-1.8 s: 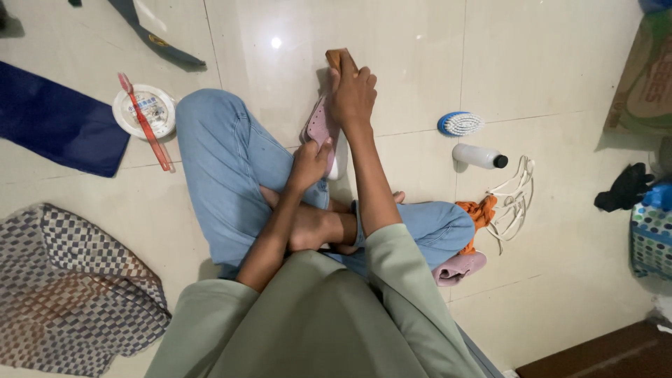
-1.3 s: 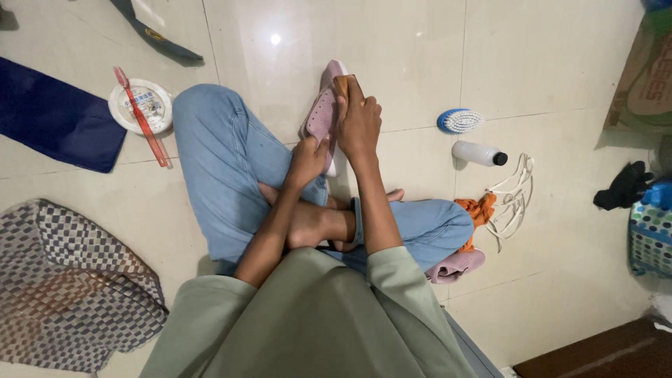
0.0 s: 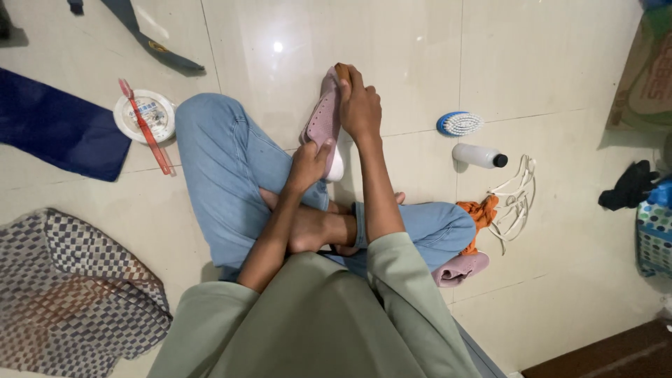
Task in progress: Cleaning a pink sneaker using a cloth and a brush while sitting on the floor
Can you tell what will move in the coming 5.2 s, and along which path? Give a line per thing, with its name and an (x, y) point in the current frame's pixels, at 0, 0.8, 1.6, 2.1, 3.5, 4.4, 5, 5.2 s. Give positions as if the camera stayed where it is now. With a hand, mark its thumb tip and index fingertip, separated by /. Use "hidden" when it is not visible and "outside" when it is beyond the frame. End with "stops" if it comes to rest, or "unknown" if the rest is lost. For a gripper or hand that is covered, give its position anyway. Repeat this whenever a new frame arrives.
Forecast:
wooden shoe brush: (346, 82) (347, 94) (346, 82) (352, 107) (341, 72) (343, 83) (349, 102) (347, 105)
right hand: (346, 79)/(347, 66) (344, 97)/(351, 77) (336, 91)/(347, 68) (346, 113)/(357, 91) (341, 72)/(345, 55) (342, 85)/(348, 66) (345, 107)/(355, 87) (342, 110)/(353, 90)

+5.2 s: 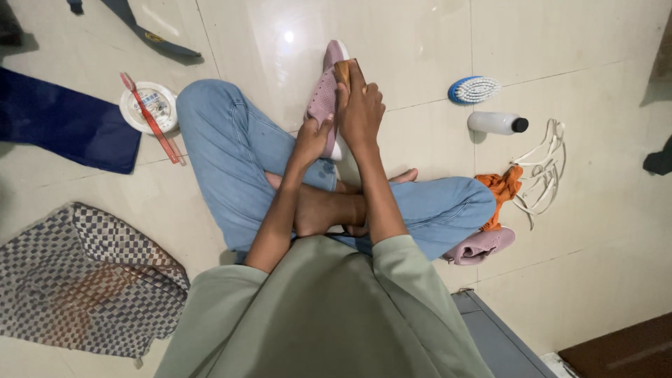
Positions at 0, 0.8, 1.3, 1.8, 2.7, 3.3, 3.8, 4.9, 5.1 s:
pink sneaker with white sole: (327, 99) (324, 96) (327, 94) (331, 107) (339, 131) (337, 127) stops
wooden shoe brush: (348, 78) (341, 101) (340, 148) (373, 148) (367, 182) (356, 163) (346, 174) (350, 158) (360, 128)
left hand: (331, 115)/(324, 135) (332, 112)/(329, 132) (324, 112)/(323, 129) (336, 154)/(339, 132) (330, 141)/(333, 148) (333, 146)/(333, 159) (334, 142)/(330, 157) (337, 142)/(331, 160) (336, 140)/(320, 158)
right hand: (342, 84)/(353, 61) (333, 109)/(349, 85) (331, 155)/(349, 134) (377, 148)/(389, 132) (356, 187)/(378, 166) (345, 169)/(361, 151) (333, 180)/(351, 161) (342, 166)/(356, 144) (358, 126)/(360, 114)

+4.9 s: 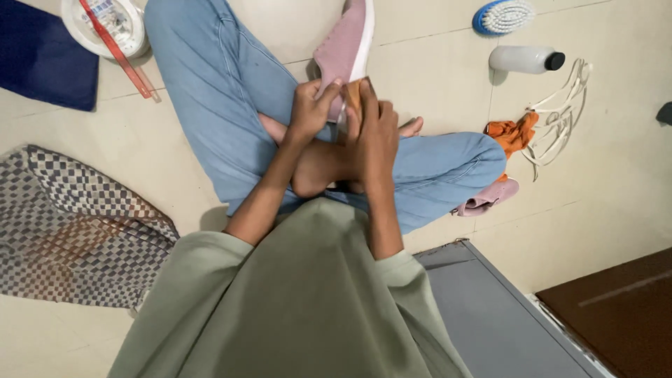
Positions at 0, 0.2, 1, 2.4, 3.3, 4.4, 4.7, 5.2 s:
wooden shoe brush: (358, 100) (371, 61) (350, 120) (367, 68) (363, 79) (357, 82) (372, 37) (362, 98)
left hand: (339, 81)/(332, 102) (339, 78)/(320, 99) (333, 71)/(316, 94) (337, 75)/(322, 99) (335, 72)/(318, 96) (337, 76)/(321, 99) (331, 72)/(316, 96) (340, 77)/(331, 105)
right hand: (348, 109)/(365, 82) (369, 58)/(371, 44) (337, 128)/(357, 105) (363, 69)/(368, 53) (357, 81)/(365, 63) (350, 81)/(364, 66) (364, 37)/(377, 26) (353, 103)/(369, 87)

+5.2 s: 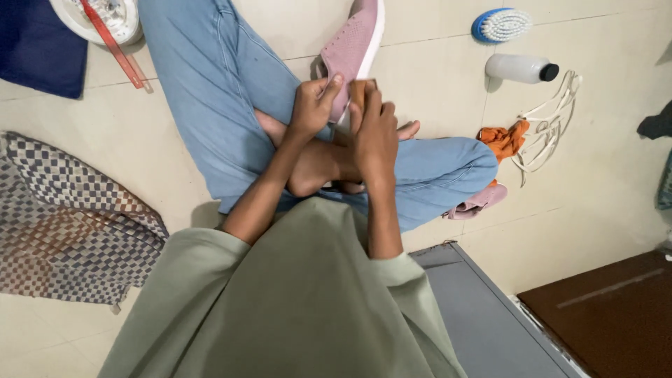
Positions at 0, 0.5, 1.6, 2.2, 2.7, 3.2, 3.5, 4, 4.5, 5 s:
wooden shoe brush: (362, 100) (371, 43) (371, 52) outside (376, 79) (392, 8) (385, 0) (369, 66) outside (387, 41)
left hand: (340, 77)/(329, 105) (343, 79)/(323, 102) (344, 79)/(322, 101) (346, 83)/(321, 103) (348, 84)/(329, 108) (352, 86)/(324, 102) (352, 86)/(323, 103) (346, 83)/(325, 103) stops
right hand: (353, 105)/(369, 90) (359, 46)/(380, 28) (363, 53)/(376, 40) outside (370, 78)/(382, 68) (388, 7)/outside outside (358, 69)/(377, 52) outside (378, 42)/(399, 24)

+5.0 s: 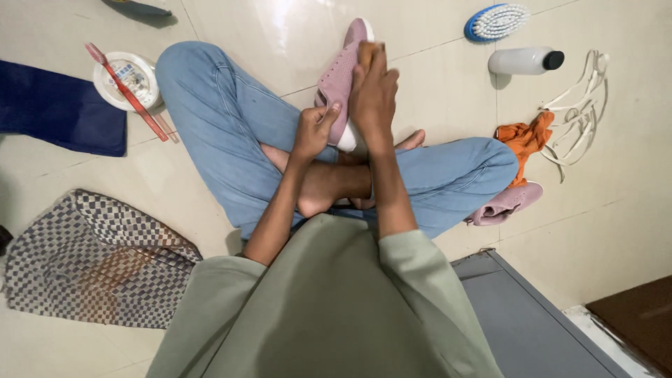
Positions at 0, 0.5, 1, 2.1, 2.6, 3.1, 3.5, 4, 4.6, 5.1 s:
wooden shoe brush: (370, 62) (364, 60) (370, 11) (371, 54) (364, 80) (357, 105) (362, 105) (376, 41) (368, 78) (362, 110)
right hand: (360, 65)/(379, 44) (355, 63)/(369, 50) (364, 13)/(375, 15) (360, 57)/(376, 50) (367, 18)/(376, 23) (342, 109)/(370, 94) (347, 115)/(373, 96) (362, 50)/(385, 25) (355, 83)/(381, 55) (349, 119)/(375, 92)

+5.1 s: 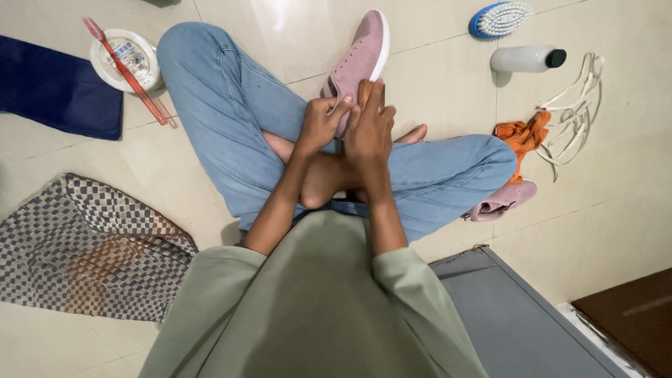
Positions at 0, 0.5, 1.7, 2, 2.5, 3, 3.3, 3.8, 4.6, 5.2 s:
pink sneaker with white sole: (357, 69) (352, 75) (356, 75) (354, 77) (354, 76) (352, 76) (356, 78) (361, 71) (365, 75) (350, 81)
wooden shoe brush: (370, 99) (389, 33) (379, 68) (387, 18) (380, 62) (379, 49) (394, 25) (365, 123) (429, 92) (425, 98)
left hand: (349, 99)/(336, 123) (351, 98)/(328, 117) (350, 99)/(329, 119) (352, 100)/(329, 118) (350, 98)/(327, 118) (351, 101)/(330, 119) (354, 102)/(331, 120) (351, 102)/(338, 123) (352, 96)/(332, 116) (334, 93)/(339, 95)
right hand: (356, 107)/(383, 80) (378, 38)/(402, 10) (371, 70)/(391, 47) (387, 17)/(391, 5) (380, 66)/(389, 42) (377, 55)/(390, 29) (388, 32)/(401, 10) (356, 132)/(380, 109) (445, 87)/(427, 92) (489, 160)/(500, 151)

